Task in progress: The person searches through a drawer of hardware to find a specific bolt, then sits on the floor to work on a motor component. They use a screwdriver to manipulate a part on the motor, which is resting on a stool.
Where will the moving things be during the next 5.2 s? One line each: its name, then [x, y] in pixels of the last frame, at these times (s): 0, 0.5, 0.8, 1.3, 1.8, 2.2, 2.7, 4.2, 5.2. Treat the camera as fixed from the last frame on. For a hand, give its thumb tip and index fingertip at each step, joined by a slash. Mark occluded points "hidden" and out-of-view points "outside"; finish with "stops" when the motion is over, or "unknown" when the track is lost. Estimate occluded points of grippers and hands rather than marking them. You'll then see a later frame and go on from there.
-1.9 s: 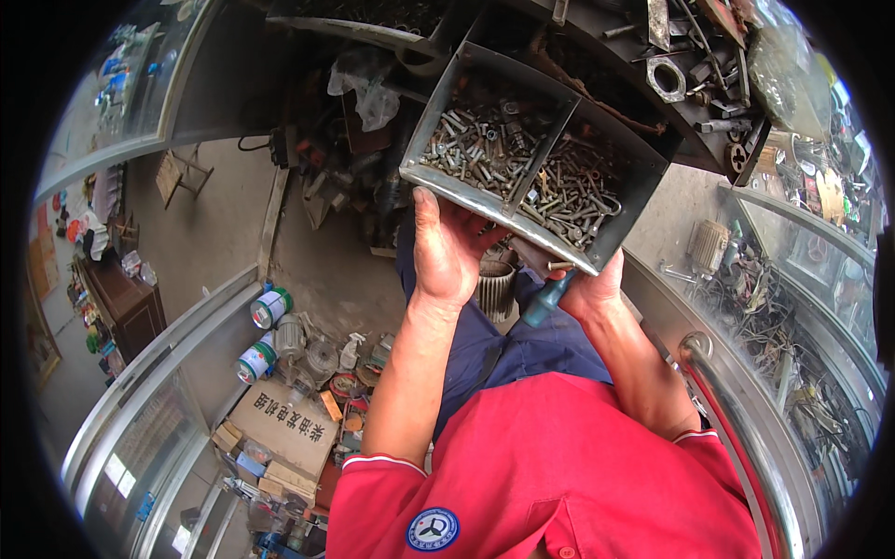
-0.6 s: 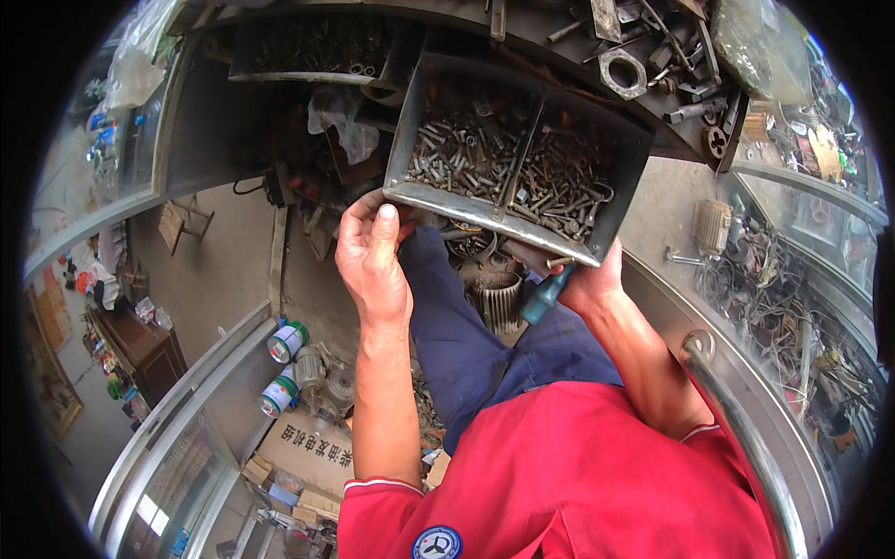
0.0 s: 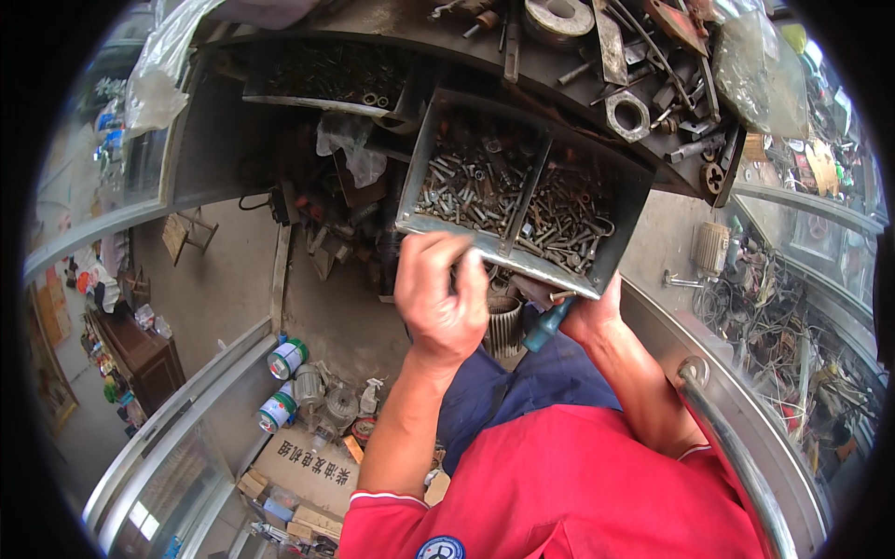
small steel bolt: hidden hidden hidden hidden hidden hidden hidden [496, 180] [496, 238]
left hand: [468, 243]/[466, 233] [489, 219]/[482, 215] [492, 207]/[486, 193] [484, 215]/[476, 220] [481, 207]/[473, 205] [501, 221]/[497, 212] [496, 240]/[475, 237] [486, 188]/[487, 179] [497, 246]/[497, 229]

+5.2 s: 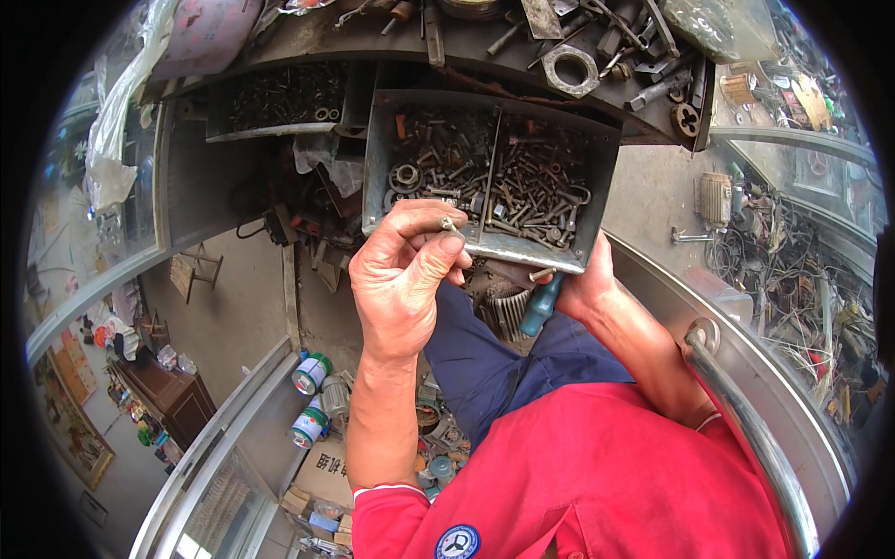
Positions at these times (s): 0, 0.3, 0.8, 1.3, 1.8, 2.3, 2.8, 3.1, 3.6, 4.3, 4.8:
gray metal hardware drawer: [491, 176] [490, 176] [486, 177] [478, 176] stops
dark metal part with brass bolt: [522, 274] [521, 275] [517, 273] [507, 276] [506, 277] [503, 278] [502, 276] [503, 278] [503, 277] hidden hidden
small steel bolt: [453, 229] [432, 222] [431, 241] hidden hidden hidden [445, 235] [445, 234] hidden hidden hidden
left hand: [456, 238]/[452, 219] [430, 233]/[424, 194] [411, 230]/[421, 208] [462, 223]/[477, 211] [447, 219]/[464, 209] [448, 221]/[460, 206] [447, 234]/[448, 212] [460, 232]/[453, 215] [472, 240]/[479, 250] [560, 247]/[577, 222] [526, 224]/[525, 221]

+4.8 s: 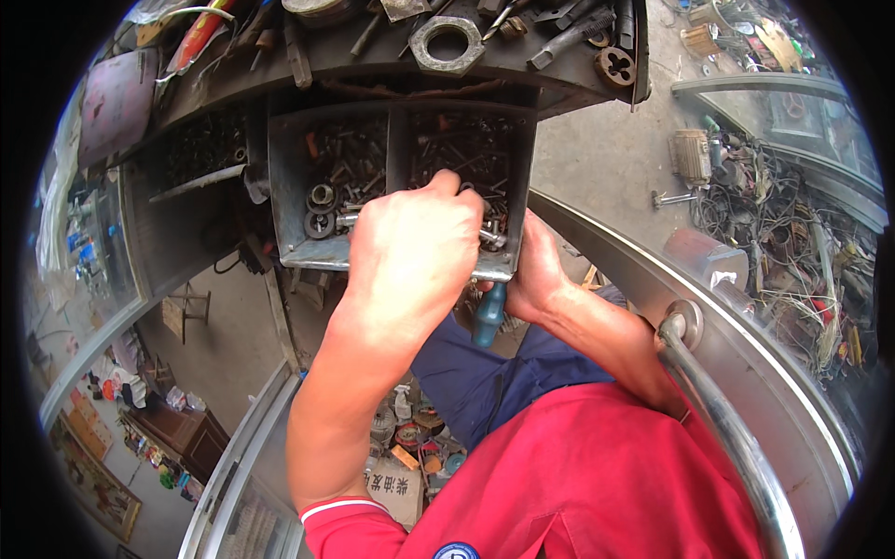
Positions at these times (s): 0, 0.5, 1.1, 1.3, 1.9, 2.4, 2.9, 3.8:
left hand: [454, 226]/[453, 223] [440, 253]/[466, 227] [446, 237]/[449, 219] [470, 246]/[475, 236] [386, 240]/[416, 213] [432, 241]/[427, 242] [418, 249]/[414, 253] [453, 223]/[457, 216]

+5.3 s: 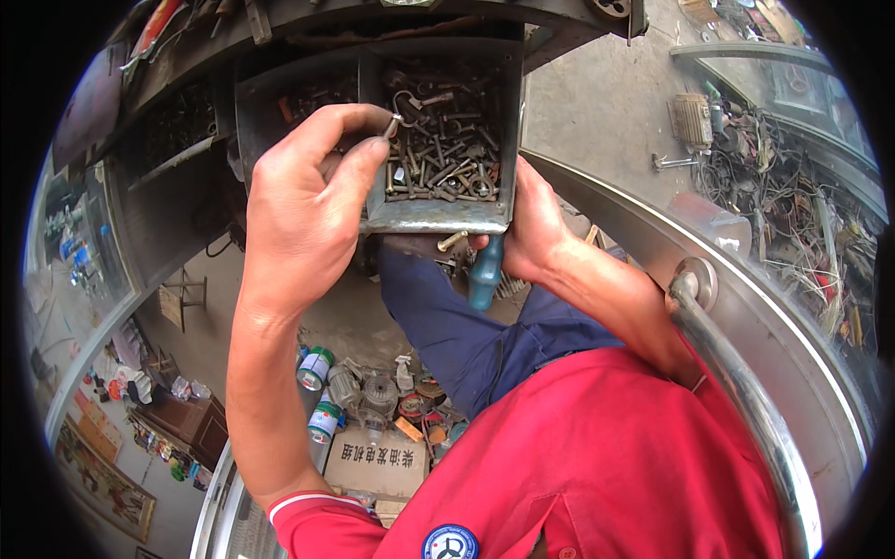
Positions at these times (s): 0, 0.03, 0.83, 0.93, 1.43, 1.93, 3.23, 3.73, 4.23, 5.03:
short silver screw: [392, 127] [388, 129] [370, 179] [362, 183] [379, 167] [339, 168] hidden hidden hidden hidden
left hand: [378, 144]/[384, 117] [378, 144]/[383, 115] [373, 181]/[366, 158] [365, 184]/[353, 163] [384, 182]/[369, 153] [337, 173]/[339, 143] [369, 156]/[375, 140] [405, 155]/[409, 147] [435, 169]/[433, 166] [352, 185]/[367, 164]

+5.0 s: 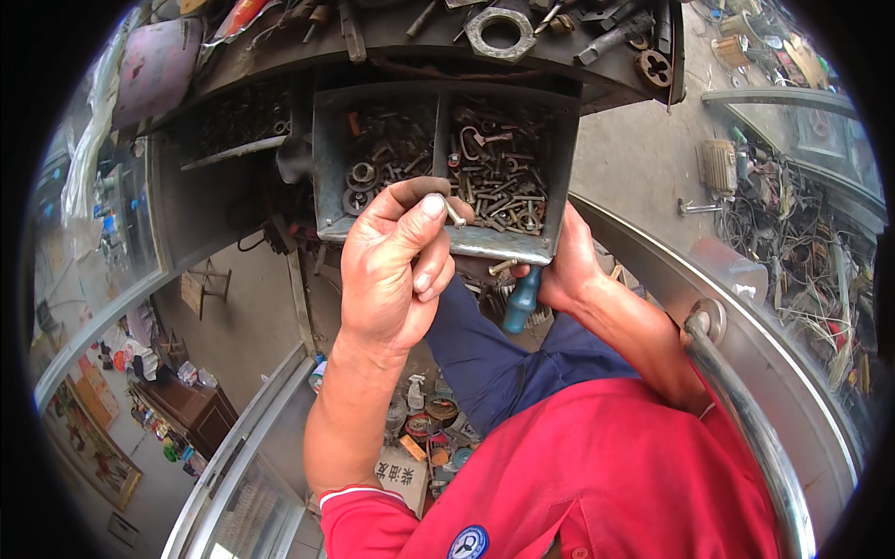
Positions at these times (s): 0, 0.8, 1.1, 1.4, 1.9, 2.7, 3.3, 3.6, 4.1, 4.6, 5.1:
gray metal hardware drawer: [442, 168] [454, 167] [456, 170] [459, 170] [456, 178] [458, 180] [450, 182] [451, 180] [443, 180] [440, 178] [449, 176]
blue-handled screwdriver: [522, 299] [525, 303] [527, 305] [527, 298] [528, 298] [528, 321] stops
dark metal part with brass bolt: [484, 267] [492, 269] [492, 273] [493, 269] [493, 271] [503, 307] [496, 310] [491, 307] [487, 307] [488, 304] [492, 302]
small steel bolt: [452, 211] [414, 222] hidden hidden hidden hidden hidden hidden hidden hidden hidden
brass-colored bolt: hidden hidden hidden hidden hidden hidden hidden hidden hidden [439, 139] [419, 165]
left hand: [426, 202]/[440, 186] [332, 205]/[417, 166] [387, 238]/[411, 211] [380, 268]/[388, 253] [409, 233]/[419, 253] [421, 268]/[427, 259] [411, 282]/[424, 309] [423, 284]/[411, 303] [411, 129]/[406, 139] [436, 160]/[435, 168] [412, 184]/[432, 189]
right hand: [554, 187]/[511, 200] [555, 192]/[517, 203] [554, 196]/[520, 212] [552, 189]/[495, 199] [554, 199]/[507, 207] [547, 231]/[515, 233] [540, 232]/[512, 233] [539, 231]/[509, 233] stops

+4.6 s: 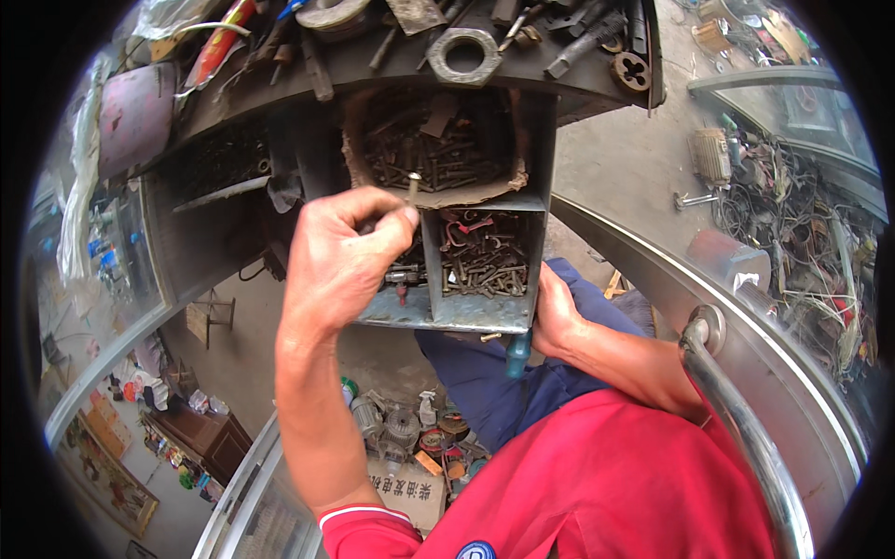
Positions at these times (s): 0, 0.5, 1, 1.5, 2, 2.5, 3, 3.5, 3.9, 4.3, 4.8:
gray metal hardware drawer: [425, 212] [433, 210] [430, 208] [427, 206] [434, 206] [439, 209] [439, 207] [434, 208] [433, 209] [439, 208] [446, 207]
brass-colored bolt: [413, 190] [395, 219] hidden hidden hidden hidden hidden hidden hidden hidden hidden
left hand: [411, 215]/[412, 220] [390, 240]/[411, 242] [426, 180]/[407, 182] [438, 178]/[416, 173] [370, 232]/[381, 209] [360, 236]/[379, 223] [356, 229]/[375, 205] [350, 215]/[374, 217] [353, 188]/[380, 175] [306, 220]/[368, 185] [374, 241]/[392, 208]

